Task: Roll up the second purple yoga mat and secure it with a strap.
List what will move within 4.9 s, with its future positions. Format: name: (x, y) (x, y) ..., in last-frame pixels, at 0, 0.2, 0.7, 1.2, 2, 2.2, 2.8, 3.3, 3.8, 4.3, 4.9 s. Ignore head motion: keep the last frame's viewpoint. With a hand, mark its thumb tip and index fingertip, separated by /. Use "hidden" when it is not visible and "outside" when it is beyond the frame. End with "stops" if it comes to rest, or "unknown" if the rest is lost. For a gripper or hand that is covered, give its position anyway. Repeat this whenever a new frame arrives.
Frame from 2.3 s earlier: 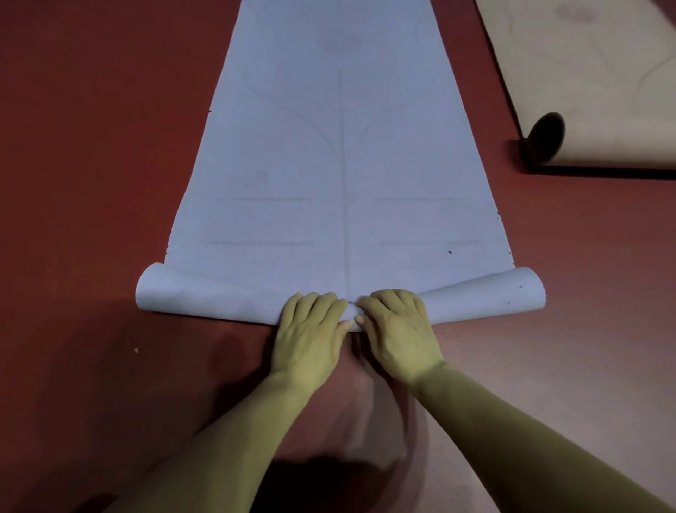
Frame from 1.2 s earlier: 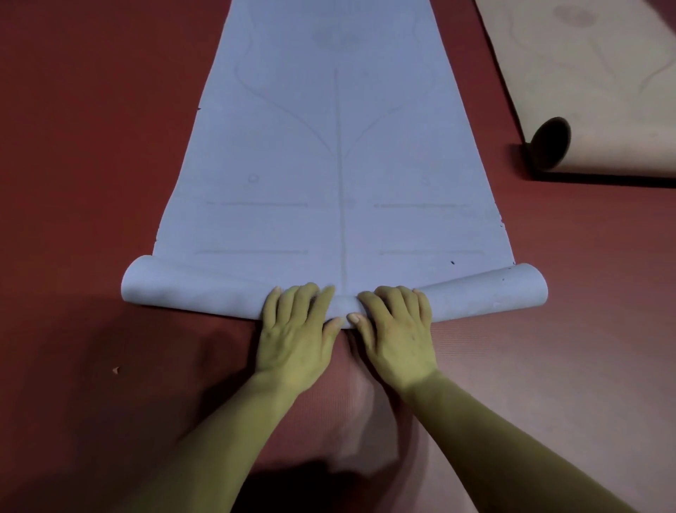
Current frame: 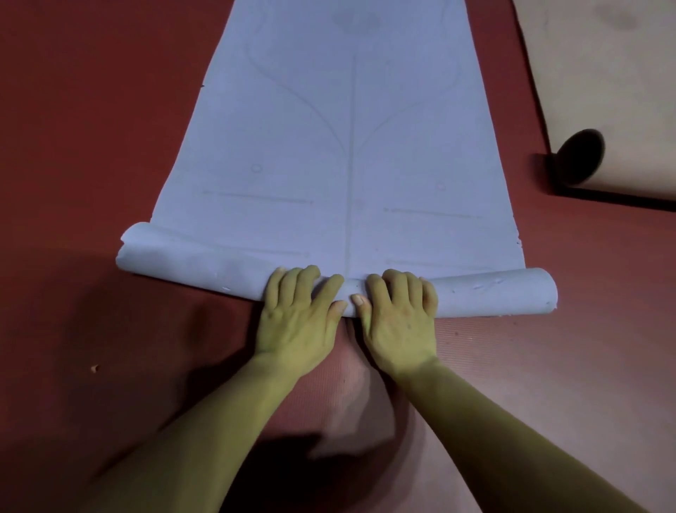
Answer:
purple yoga mat: (344, 172) (345, 169) (354, 155) (351, 141) (344, 140) (342, 130) (339, 118) (350, 111) (352, 111) (352, 107) (348, 100)
left hand: (335, 296)/(329, 274) (333, 296)/(327, 277) (338, 289)/(333, 269) (339, 276)/(332, 258) (341, 264)/(333, 245) (343, 249)/(335, 234) (343, 246)/(340, 229) (338, 246)/(333, 224) (340, 232)/(330, 212) (344, 208)/(333, 192) (345, 199)/(333, 183)
right hand: (367, 293)/(379, 285) (363, 296)/(377, 282) (364, 289)/(373, 270) (362, 282)/(368, 263) (363, 267)/(366, 243) (364, 259)/(373, 235) (365, 249)/(375, 227) (365, 245)/(368, 223) (368, 229)/(372, 213) (369, 212)/(376, 198) (367, 201)/(376, 192)

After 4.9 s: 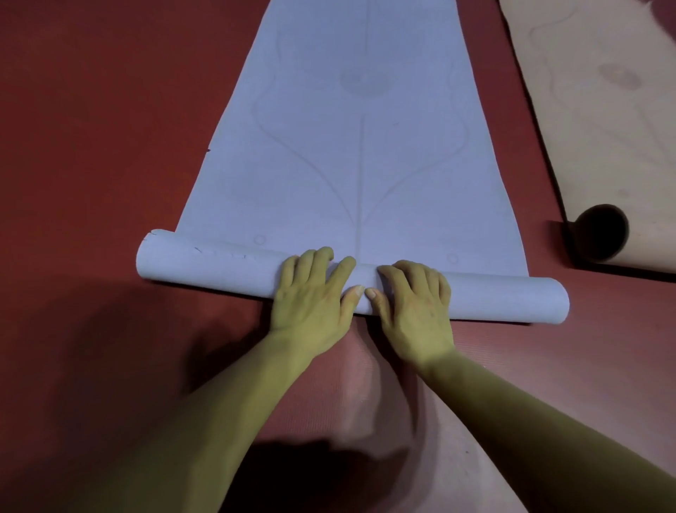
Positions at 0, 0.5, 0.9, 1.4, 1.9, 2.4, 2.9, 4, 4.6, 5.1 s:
purple yoga mat: (357, 181) (338, 179) (326, 165) (346, 159) (363, 146) (364, 140) (366, 136) (364, 127) (366, 118) (373, 109)
left hand: (352, 284)/(340, 263) (349, 276)/(342, 254) (345, 273)/(341, 255) (352, 253)/(347, 240) (355, 250)/(347, 235) (359, 236)/(352, 219) (365, 223)/(356, 208) (371, 206)/(365, 192) (376, 201)/(367, 181) (375, 188)/(369, 173)
right hand: (377, 286)/(385, 273) (375, 279)/(382, 262) (363, 282)/(380, 256) (374, 261)/(382, 242) (380, 247)/(394, 233) (378, 248)/(395, 227) (387, 235)/(399, 217) (395, 219)/(404, 200) (399, 202)/(409, 188) (404, 195)/(413, 180)

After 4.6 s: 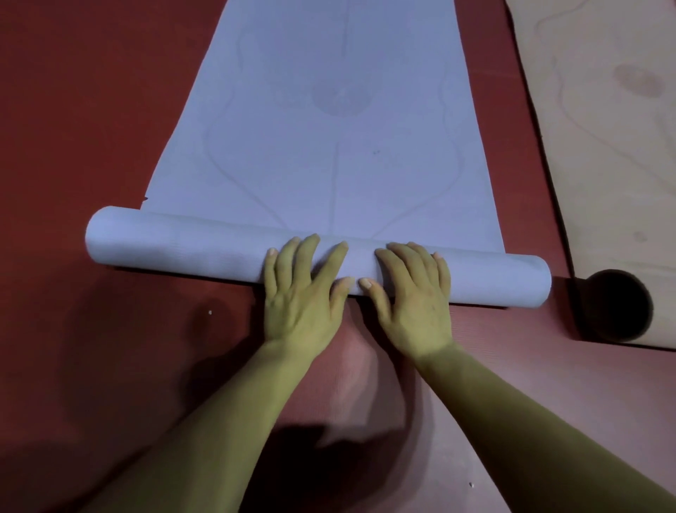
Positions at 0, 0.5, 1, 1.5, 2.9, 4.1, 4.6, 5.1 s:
purple yoga mat: (331, 169) (340, 155) (352, 142) (347, 125) (337, 91) (343, 52) (349, 49) (351, 46)
left hand: (344, 273)/(335, 245) (344, 255)/(339, 232) (354, 231)/(340, 209) (358, 215)/(343, 195) (355, 186)/(348, 168) (353, 158)/(353, 144) (355, 142)/(353, 132) (354, 134)/(349, 124)
right hand: (373, 275)/(386, 252) (379, 264)/(392, 241) (382, 246)/(392, 226) (382, 237)/(395, 213) (379, 186)/(394, 167) (379, 154)/(388, 141) (375, 156)/(388, 138) (376, 153)/(386, 135)

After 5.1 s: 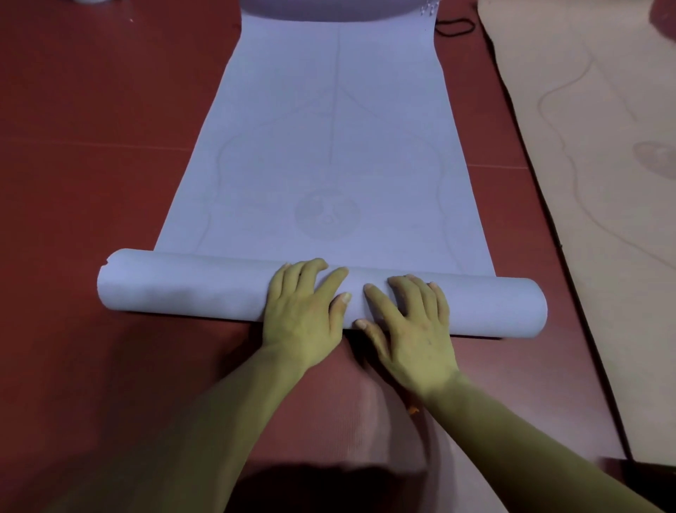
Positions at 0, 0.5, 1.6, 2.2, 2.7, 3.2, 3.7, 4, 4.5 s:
purple yoga mat: (330, 193) (343, 187) (332, 158) (313, 142) (321, 137) (328, 132) (343, 129) (352, 122) (346, 110)
left hand: (340, 292)/(335, 270) (341, 287)/(340, 262) (342, 254)/(333, 235) (347, 226)/(333, 217) (346, 232)/(339, 214) (349, 219)/(340, 201) (347, 202)/(339, 186) (344, 181)/(334, 164) (345, 172)/(339, 160)
right hand: (367, 313)/(377, 285) (368, 300)/(383, 270) (375, 259)/(389, 238) (374, 245)/(387, 226) (372, 239)/(388, 216) (369, 228)/(388, 199) (367, 207)/(385, 184) (367, 193)/(380, 177) (372, 176)/(383, 159)

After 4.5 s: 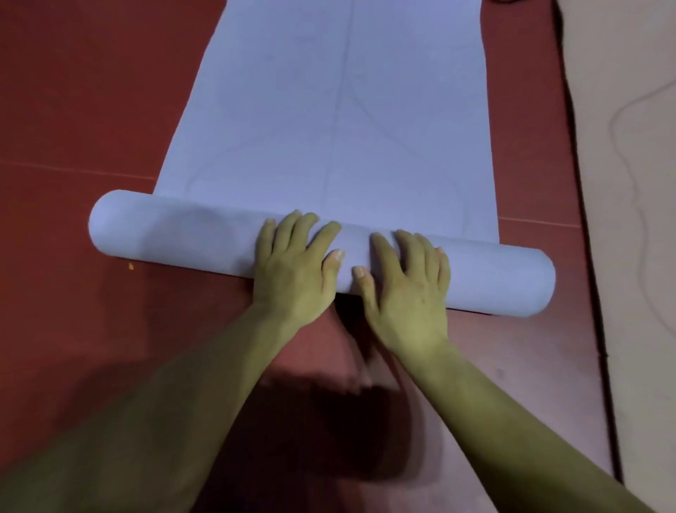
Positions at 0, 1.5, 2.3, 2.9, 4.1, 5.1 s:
purple yoga mat: (338, 166) (314, 99) (328, 84) (336, 74) (352, 49) (353, 38)
left hand: (332, 250)/(327, 226) (340, 204)/(342, 178) (345, 172)/(343, 158) (349, 161)/(348, 144) (363, 119)/(358, 110) (365, 84)/(356, 81)
right hand: (365, 264)/(383, 236) (375, 197)/(392, 183) (377, 166)/(394, 159) (377, 155)/(395, 143) (389, 120)/(406, 109) (393, 108)/(402, 99)

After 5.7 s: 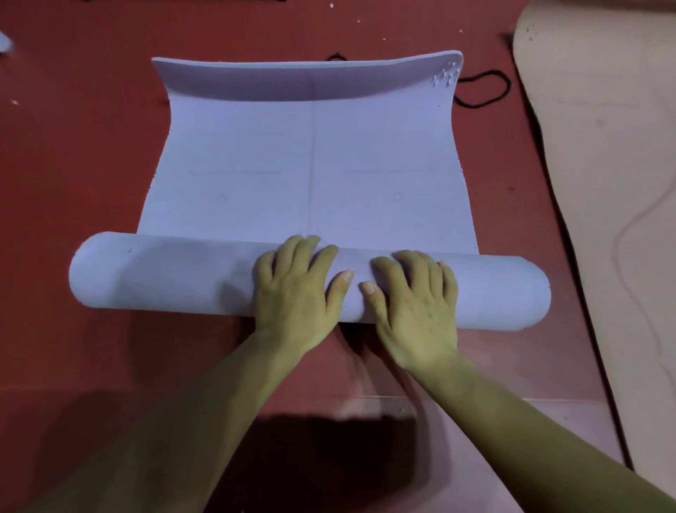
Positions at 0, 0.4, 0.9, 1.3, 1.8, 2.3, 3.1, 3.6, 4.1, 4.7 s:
purple yoga mat: (309, 209) (305, 200) (301, 192) (301, 181) (290, 160) (294, 149) (297, 140) (302, 130) (310, 118) (324, 102)
left hand: (337, 268)/(321, 247) (334, 261)/(318, 238) (335, 246)/(321, 226) (337, 242)/(328, 216) (345, 209)/(332, 192) (348, 172)/(336, 173) (348, 169)/(338, 152) (348, 162)/(344, 138) (352, 139)/(345, 123) (346, 120)/(338, 108)
right hand: (374, 281)/(384, 264) (368, 272)/(385, 249) (371, 257)/(387, 233) (372, 235)/(386, 217) (378, 215)/(394, 196) (373, 183)/(388, 175) (374, 162)/(395, 151) (373, 153)/(389, 139) (376, 138)/(394, 124) (379, 112)/(399, 99)

